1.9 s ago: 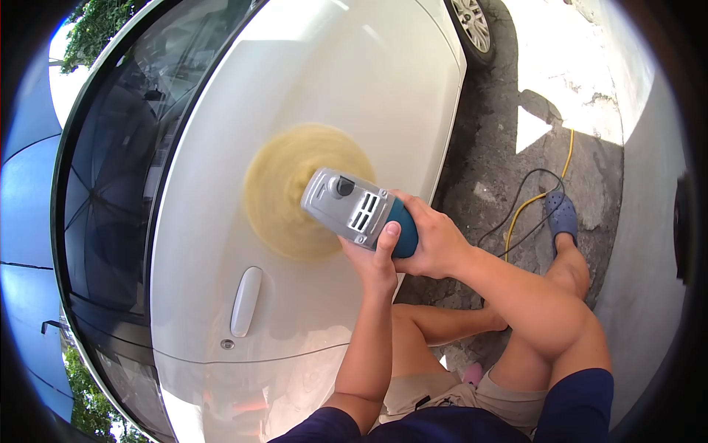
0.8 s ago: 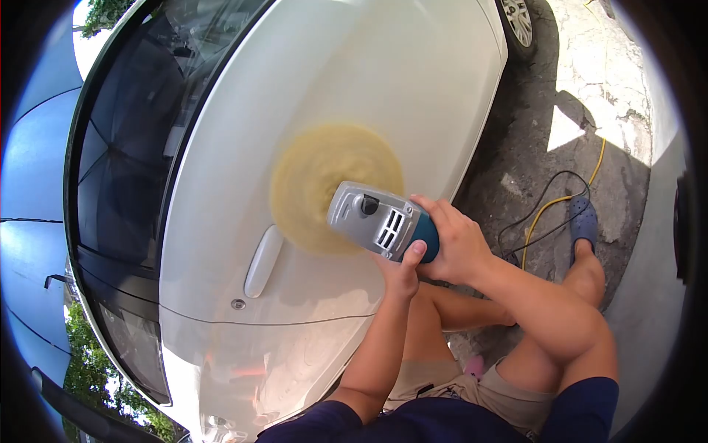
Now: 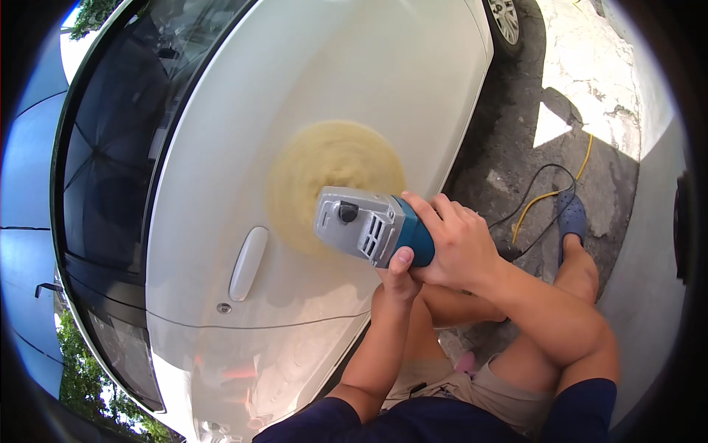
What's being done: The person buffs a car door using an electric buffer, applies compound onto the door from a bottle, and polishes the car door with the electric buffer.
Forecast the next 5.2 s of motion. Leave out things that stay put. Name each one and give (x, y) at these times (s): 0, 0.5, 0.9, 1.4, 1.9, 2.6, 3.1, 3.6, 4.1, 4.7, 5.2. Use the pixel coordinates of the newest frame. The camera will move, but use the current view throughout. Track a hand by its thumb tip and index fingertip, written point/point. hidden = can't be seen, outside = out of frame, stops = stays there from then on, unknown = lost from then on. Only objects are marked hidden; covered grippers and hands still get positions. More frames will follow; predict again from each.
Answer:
teal electric buffer with yellow pad: (365, 224) (378, 230) (382, 202) (382, 156) (387, 211) (358, 213) (352, 216) (341, 230) (388, 220) (354, 204) (404, 194)
left hand: (408, 249)/(404, 205) (422, 249)/(405, 213) (427, 219)/(403, 192) (425, 172)/(391, 150) (430, 230)/(402, 203) (394, 236)/(388, 200) (381, 248)/(387, 204) (374, 257)/(377, 213) (421, 243)/(415, 215) (392, 228)/(377, 199) (440, 216)/(414, 192)
right hand: (412, 256)/(407, 194) (426, 258)/(415, 203) (423, 242)/(423, 182) (414, 208)/(424, 149) (421, 257)/(427, 197) (414, 265)/(402, 185) (406, 281)/(396, 190) (398, 284)/(377, 198) (427, 276)/(418, 202) (395, 263)/(386, 184) (430, 250)/(424, 188)

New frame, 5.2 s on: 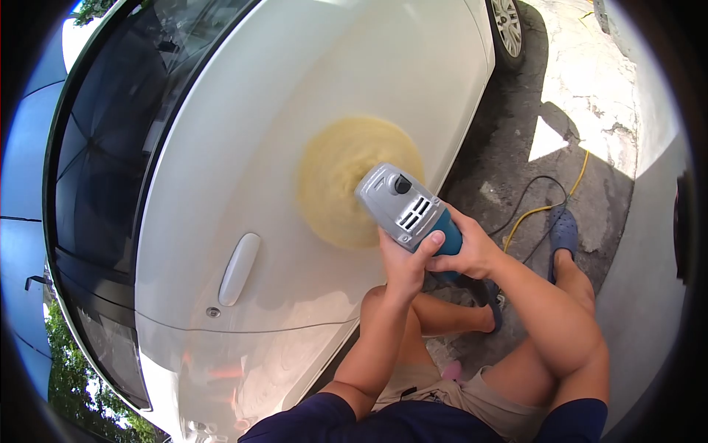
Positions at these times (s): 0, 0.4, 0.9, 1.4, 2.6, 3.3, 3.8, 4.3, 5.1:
teal electric buffer with yellow pad: (403, 207) (396, 186) (392, 161) (420, 175) (449, 66) (466, 28) (460, 44) (458, 60) (451, 68)
left hand: (439, 232)/(413, 205) (431, 206)/(398, 181) (430, 183)/(396, 160) (456, 196)/(422, 173) (486, 63)/(446, 62) (490, 30)/(447, 37) (491, 44)/(436, 51) (489, 60)/(432, 65) (496, 63)/(435, 68)
right hand: (427, 265)/(423, 201) (420, 249)/(417, 187) (418, 227)/(412, 172) (441, 233)/(435, 187) (482, 155)/(497, 137) (484, 103)/(496, 116) (480, 131)/(493, 136) (481, 156)/(494, 151) (489, 185)/(501, 166)

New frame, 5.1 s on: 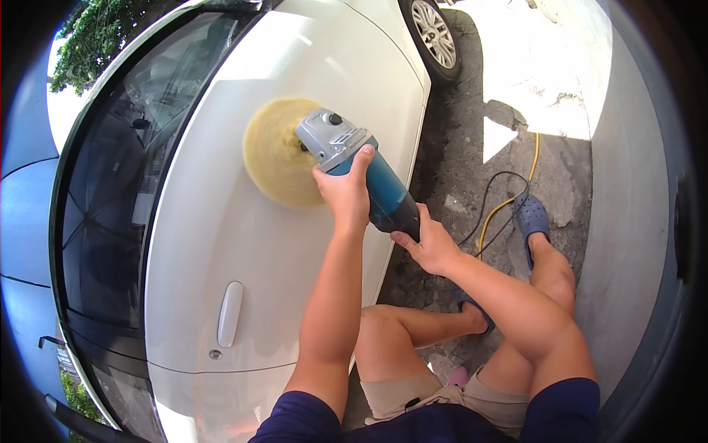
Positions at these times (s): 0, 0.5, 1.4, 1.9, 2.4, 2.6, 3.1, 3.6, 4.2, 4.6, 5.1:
teal electric buffer with yellow pad: (343, 156) (333, 166) (320, 219) (372, 82) (378, 56) (374, 58) (371, 64) (364, 64) (355, 67) (342, 78) (341, 96)
left hand: (367, 146)/(336, 157) (360, 152)/(326, 163) (341, 211)/(321, 206) (395, 73)/(364, 89) (401, 58)/(378, 65) (396, 60)/(374, 66) (393, 65)/(363, 73) (391, 60)/(356, 70) (388, 59)/(347, 68) (388, 57)/(335, 70) (383, 74)/(336, 85)
right hand: (391, 233)/(411, 208) (394, 241)/(409, 209) (399, 267)/(406, 221) (405, 150)/(428, 143) (386, 115)/(412, 123) (382, 118)/(407, 127) (382, 131)/(411, 135) (387, 143)/(414, 145) (398, 159)/(419, 151) (405, 176)/(422, 153) (415, 180)/(429, 151)

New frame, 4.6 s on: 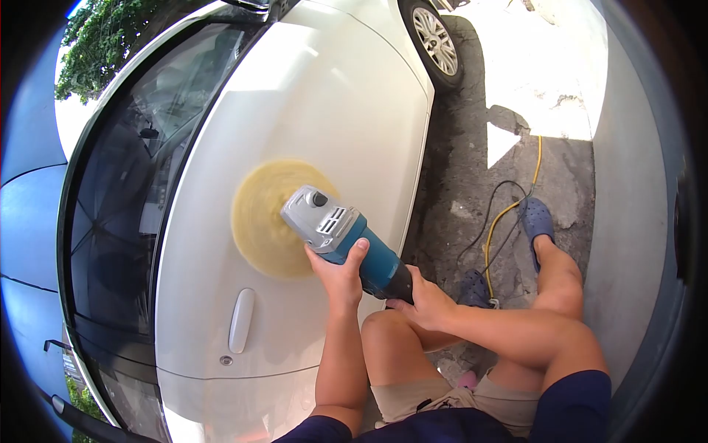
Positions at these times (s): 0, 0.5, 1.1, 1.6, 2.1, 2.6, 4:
teal electric buffer with yellow pad: (331, 231) (334, 245) (374, 101) (357, 144) (335, 275) (346, 180) (341, 301)
left hand: (363, 237)/(323, 225) (361, 251)/(328, 238) (397, 98)/(377, 100) (382, 145)/(352, 144) (361, 284)/(324, 277) (372, 187)/(333, 180) (363, 312)/(335, 299)
right hand: (389, 304)/(405, 267) (398, 298)/(412, 259) (397, 170)/(426, 162) (391, 219)/(415, 199) (389, 322)/(398, 289) (388, 241)/(402, 213) (392, 323)/(393, 298)

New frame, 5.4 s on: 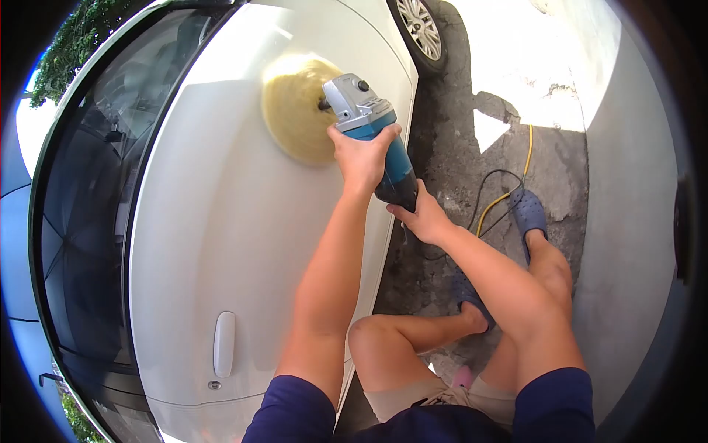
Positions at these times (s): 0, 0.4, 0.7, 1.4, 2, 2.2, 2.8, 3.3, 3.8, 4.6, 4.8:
teal electric buffer with yellow pad: (361, 120) (330, 252) (320, 279) (374, 73) (375, 71) (381, 74) (402, 99) (362, 99) (361, 117) (378, 136) (384, 138)
left hand: (396, 127)/(348, 124) (368, 261)/(319, 246) (361, 284)/(323, 266) (399, 71)/(383, 76) (399, 67)/(387, 76) (404, 72)/(392, 82) (426, 97)/(414, 102) (384, 93)/(375, 96) (382, 108)/(372, 110) (404, 135)/(390, 133) (406, 139)/(394, 138)
right hand: (388, 208)/(408, 190) (384, 301)/(392, 270) (388, 302)/(391, 267) (397, 152)/(426, 142) (395, 147)/(424, 142) (398, 151)/(427, 147) (414, 172)/(443, 169) (381, 188)/(415, 176) (381, 208)/(415, 194) (391, 222)/(423, 209) (394, 225)/(426, 214)

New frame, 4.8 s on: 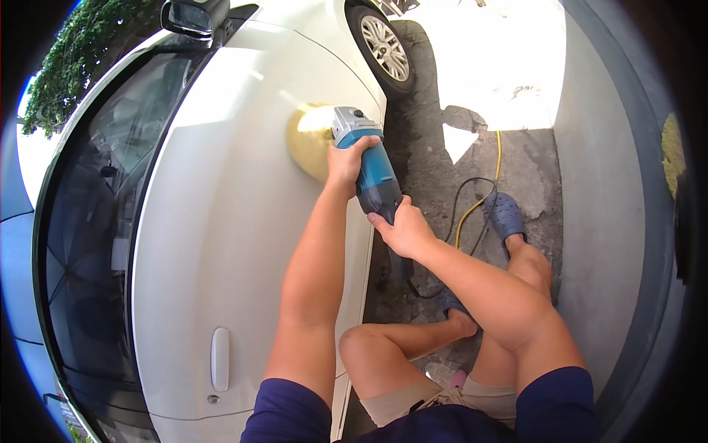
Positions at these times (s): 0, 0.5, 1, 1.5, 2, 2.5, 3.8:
teal electric buffer with yellow pad: (356, 142) (358, 149) (312, 161) (329, 173) (344, 179) (351, 185) (353, 243)
left hand: (376, 139)/(366, 143) (378, 146)/(369, 147) (334, 159)/(324, 159) (349, 170)/(331, 168) (365, 180)/(344, 177) (368, 186)/(356, 183) (373, 247)/(346, 239)
right hand: (371, 218)/(401, 208) (372, 225)/(403, 216) (342, 252)/(374, 226) (352, 260)/(386, 235) (359, 264)/(390, 244) (362, 269)/(395, 251) (366, 311)/(384, 284)

